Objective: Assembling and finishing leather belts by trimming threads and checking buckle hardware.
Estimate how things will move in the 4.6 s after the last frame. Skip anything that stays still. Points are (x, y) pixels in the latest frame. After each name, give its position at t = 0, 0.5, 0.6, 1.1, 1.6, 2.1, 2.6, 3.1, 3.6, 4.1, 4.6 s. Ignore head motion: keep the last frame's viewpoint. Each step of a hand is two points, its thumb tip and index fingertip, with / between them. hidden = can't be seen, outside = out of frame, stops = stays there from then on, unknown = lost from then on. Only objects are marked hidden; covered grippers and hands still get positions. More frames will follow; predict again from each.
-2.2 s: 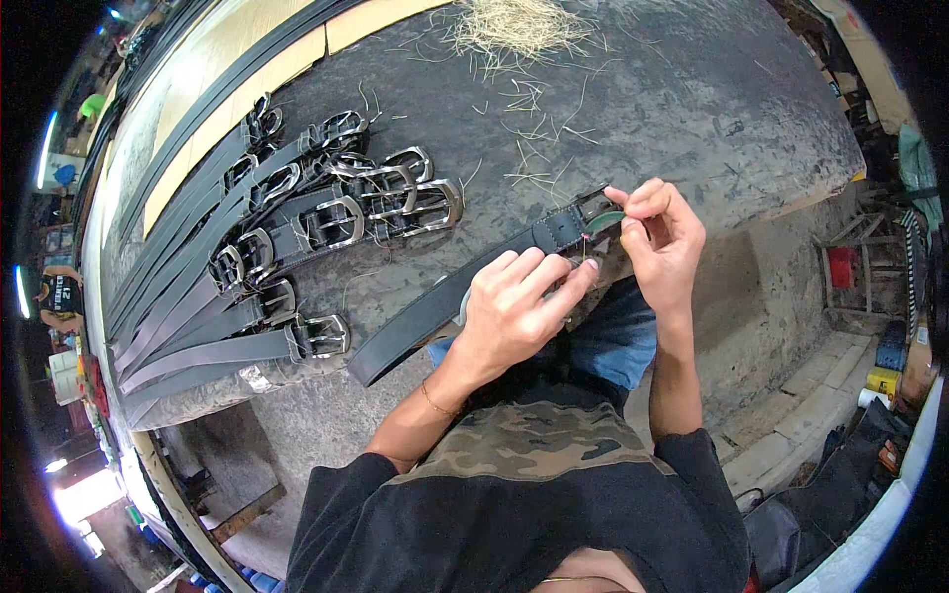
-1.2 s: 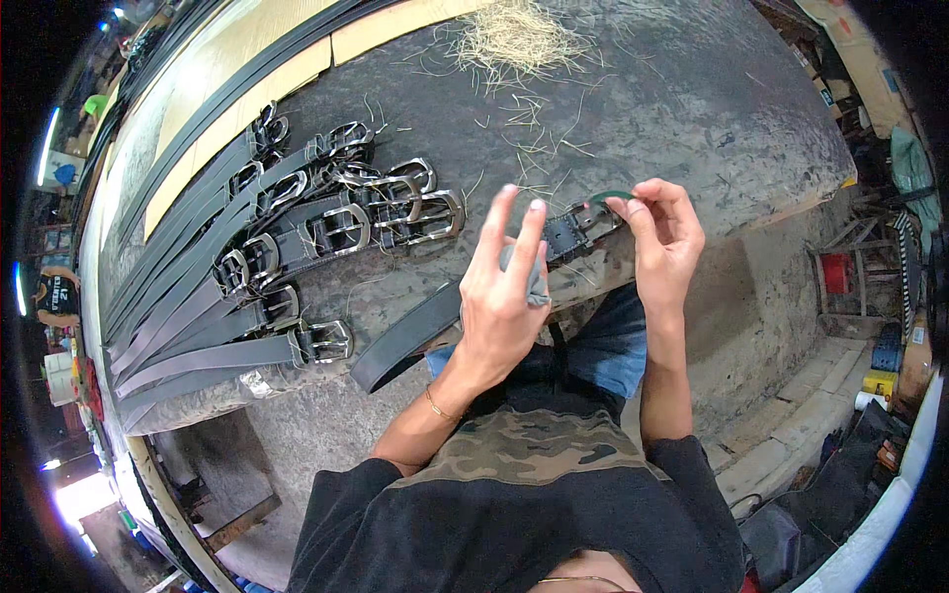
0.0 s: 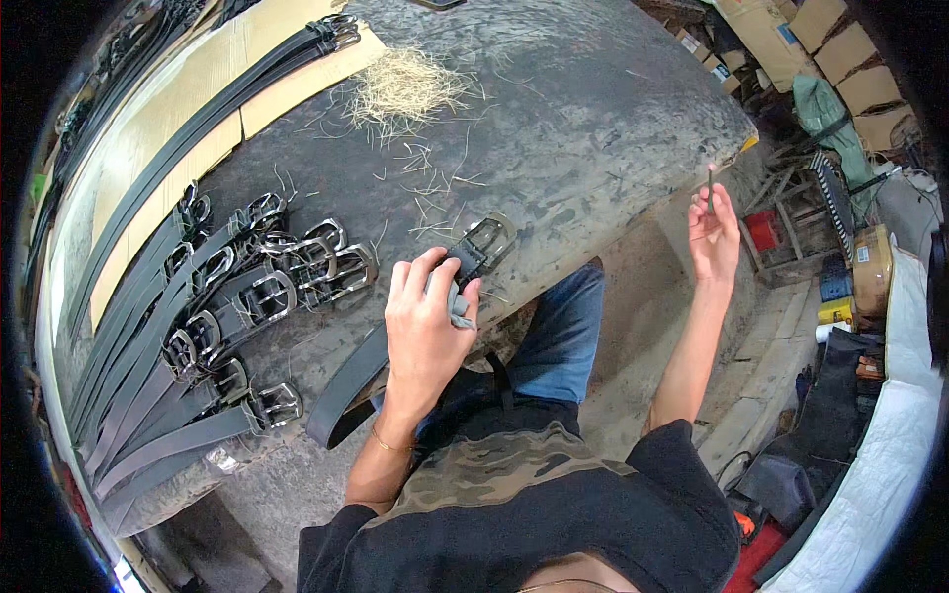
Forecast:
black leather belt with metal buckle: (372, 353) (374, 354) (374, 352) (371, 354) (371, 354) (379, 346) (467, 355) (358, 427) (157, 336) (155, 158) (176, 156)
green smoldering incense coil piece: (710, 188) (693, 184) (691, 189) (681, 185) (671, 188) (671, 188) hidden hidden hidden hidden hidden
gray cloth rag: (460, 307) (461, 306) (463, 305) (462, 305) (462, 305) (472, 371) (398, 433) (322, 499) (140, 510) (59, 342) (117, 278)
left hand: (471, 284)/(455, 263) (471, 284)/(456, 263) (473, 284)/(458, 263) (472, 284)/(457, 263) (469, 282)/(457, 264) (503, 340)/(499, 334) (407, 426)/(413, 382) (280, 540)/(261, 498) (104, 530)/(106, 515) unknown
right hand: (706, 197)/(700, 184) (709, 185)/(706, 174) (705, 179)/(701, 167) (670, 174)/(664, 165) (650, 166)/(639, 146) (486, 248)/(469, 231) (533, 259)/(532, 247) (646, 147)/(622, 92) outside (375, 2)/(376, 5) (367, 19)/(390, 15)

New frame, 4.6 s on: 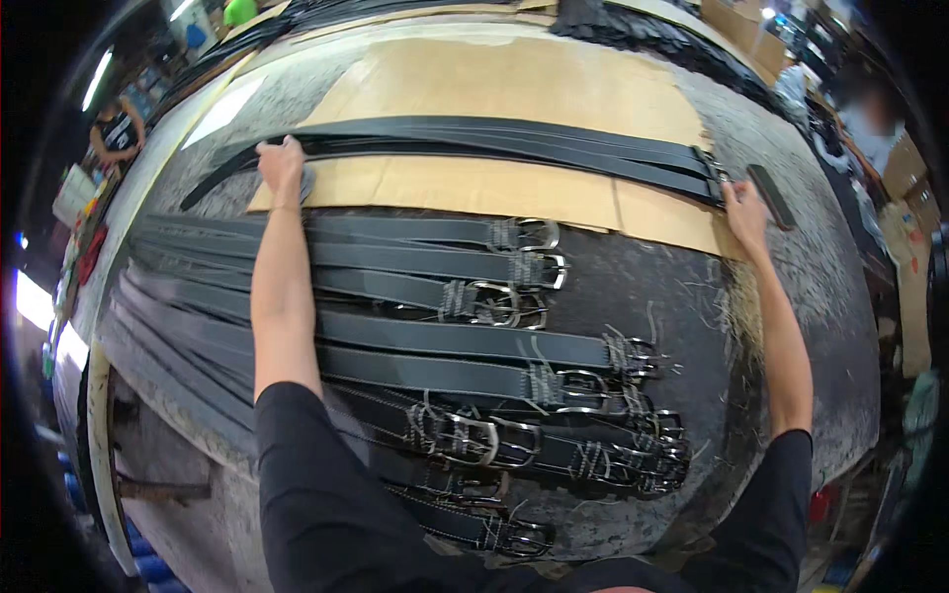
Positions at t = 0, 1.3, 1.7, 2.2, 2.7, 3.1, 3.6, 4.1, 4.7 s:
black leather belt with metal buckle: (482, 145) (460, 154) (453, 148) (451, 148) (447, 148) (449, 149) (435, 149) (448, 155) (479, 151)
left hand: (289, 137)/(263, 148) (310, 144)/(284, 146) (313, 143)/(274, 150) (310, 147)/(290, 162) (306, 145)/(278, 149) (312, 145)/(286, 142) (302, 148)/(287, 142) (300, 151)/(282, 149) (298, 152)/(289, 154)
right hand: (720, 181)/(731, 187) (731, 185)/(729, 198) (729, 186)/(729, 199) (731, 187)/(730, 201) (736, 187)/(735, 196) (741, 187)/(739, 193) (734, 187)/(734, 193) (722, 189)/(728, 190) (723, 196)/(724, 187)

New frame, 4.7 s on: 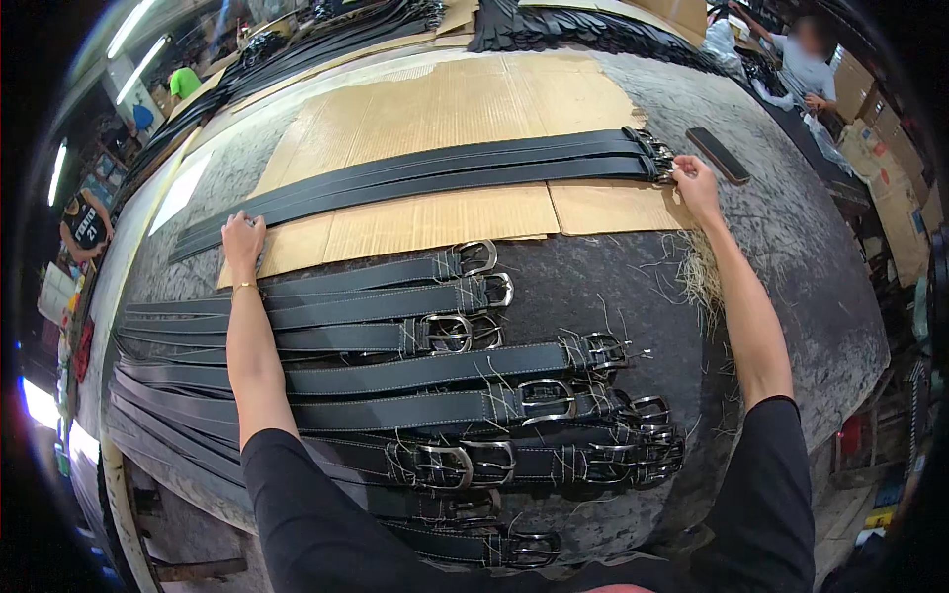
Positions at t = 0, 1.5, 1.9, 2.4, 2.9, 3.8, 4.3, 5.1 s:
black leather belt with metal buckle: (423, 184) (421, 183) (436, 179) (438, 179) (420, 182) (404, 191) (400, 193) (424, 189)
gray cloth rag: hidden (260, 219) (266, 216) (260, 215) (256, 216) (268, 216) (262, 221) (254, 177)
left hand: (258, 218)/(249, 221) (281, 219)/(260, 207) (284, 216)/(267, 202) (277, 208)/(261, 201) (273, 209)/(260, 206) (294, 217)/(268, 205) (289, 218)/(257, 200) (255, 166)/(246, 153)
right hand: (673, 170)/(673, 161) (647, 160)/(665, 150) (663, 142)/(661, 149) (670, 143)/(666, 154) (655, 117)/(670, 116) (553, 154)/(564, 129) (546, 189)/(525, 134) (795, 460)/(806, 405)

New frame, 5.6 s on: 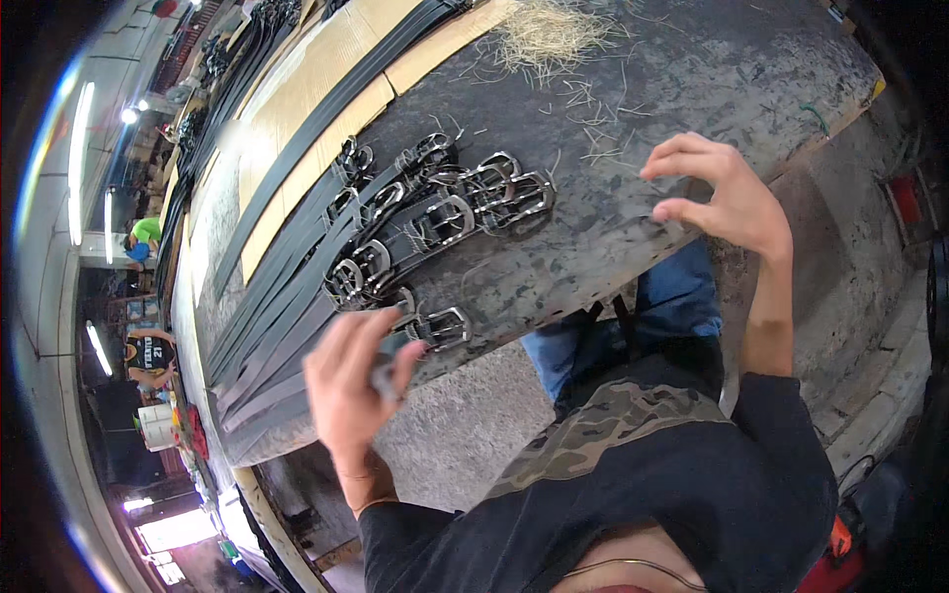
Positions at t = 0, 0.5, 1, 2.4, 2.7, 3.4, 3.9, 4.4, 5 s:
gray cloth rag: (385, 377) (670, 387) (644, 362) hidden hidden hidden hidden hidden hidden
pile of pale thread trimmings: (546, 36) (546, 36) (546, 36) (532, 45) (522, 40) (534, 41) (539, 38) (540, 34) (546, 12)
left hand: (409, 335)/(383, 311) (689, 369)/(682, 347) (633, 355)/(642, 337) (630, 362)/(635, 349) (635, 359)/(636, 348) (627, 368)/(634, 354) (627, 373)/(634, 359) (631, 370)/(634, 359) (627, 366)/(632, 352)
right hand: (659, 212)/(648, 177) (647, 194)/(647, 187) (591, 206)/(552, 150) (530, 47)/(503, 2) (613, 160)/(558, 87) (596, 86)/(569, 16) (644, 136)/(607, 51) (587, 35)/(576, 7) (466, 82)/(458, 60)

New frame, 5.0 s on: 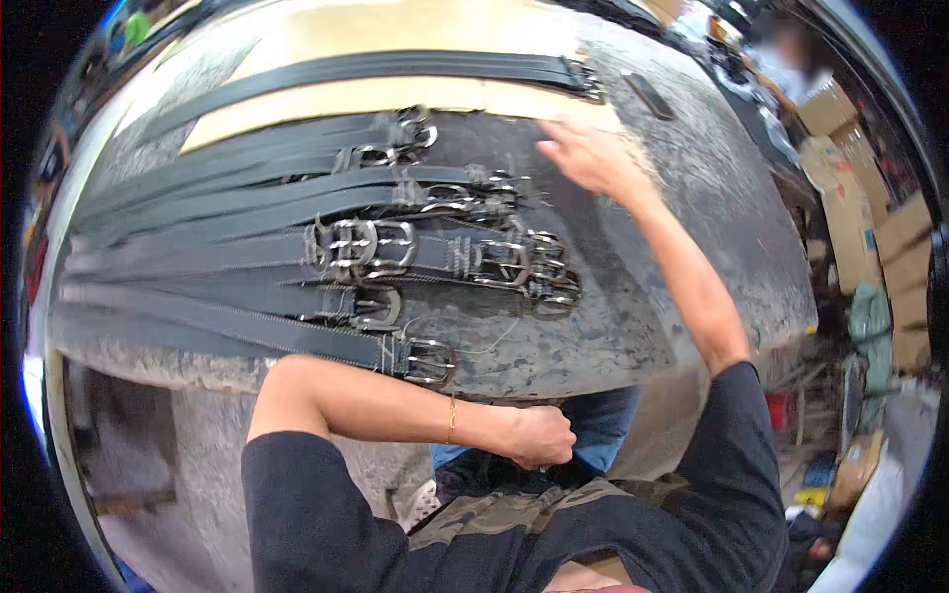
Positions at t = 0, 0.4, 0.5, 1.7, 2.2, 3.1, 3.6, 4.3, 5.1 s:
black leather belt with buckle and loose threads: (252, 328) (252, 328) (252, 328) (252, 328) (252, 328) (252, 328) (252, 328) (214, 342) (463, 332)
green smoldering incense coil piece: hidden hidden hidden hidden hidden (761, 333) (790, 353) (738, 339) (740, 305)
gray cloth rag: hidden hidden hidden hidden hidden hidden hidden (346, 375) (591, 324)
pile of pale thread trimmings: (638, 154) (600, 168) (617, 166) (617, 154) (617, 159) (633, 173) stops
left hand: (532, 456)/(541, 446) (524, 443)/(538, 433) (524, 440)/(539, 432) (530, 444)/(537, 438) (527, 453)/(539, 441) (522, 450)/(535, 441) (535, 453)/(539, 443) (359, 380)/(365, 335) (614, 316)/(626, 292)
right hand: (543, 154)/(545, 131) (593, 152)/(600, 132) (673, 162)/(690, 159) (608, 159)/(643, 124) (651, 188)/(676, 151) (755, 331)/(757, 315) (796, 344)/(796, 336) (749, 348)/(745, 338) (726, 301)/(720, 294)

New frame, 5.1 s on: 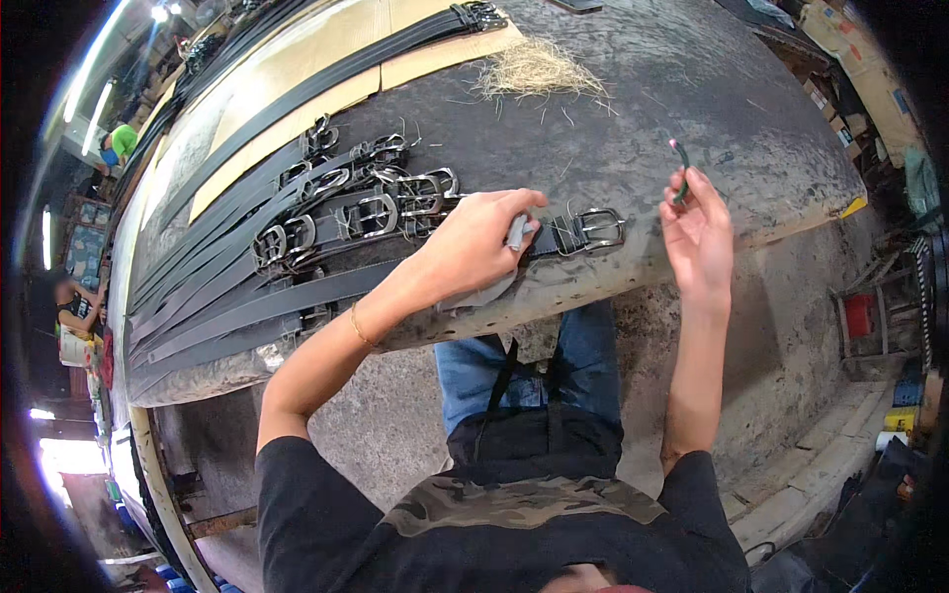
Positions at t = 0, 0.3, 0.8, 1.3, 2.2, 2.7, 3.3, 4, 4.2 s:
black leather belt with buckle and loose threads: (348, 283) (302, 290) (390, 260) (401, 250) (373, 259) (388, 260) (372, 267) (390, 263) (399, 254)
green smoldering incense coil piece: (684, 166) (643, 162) (598, 207) (592, 222) (613, 198) (599, 240) (623, 198) (567, 205) (563, 212)
gray cloth rag: (512, 245) (510, 263) (541, 273) (539, 282) (517, 266) (543, 248) (529, 252) (486, 233) (486, 234)
left hand: (537, 229)/(547, 199) (541, 220)/(569, 207) (554, 253)/(559, 242) (544, 267)/(557, 248) (559, 230)/(556, 191) (562, 263)/(552, 222) (550, 246)/(566, 211) (534, 278)/(559, 247) (523, 282)/(558, 248)
right hand: (693, 175)/(684, 168) (652, 173)/(644, 174) (612, 212)/(618, 212) (603, 228)/(613, 228) (632, 209)/(636, 206) (613, 242)/(619, 243) (640, 206)/(640, 199) (581, 197)/(579, 190) (579, 209)/(576, 198)

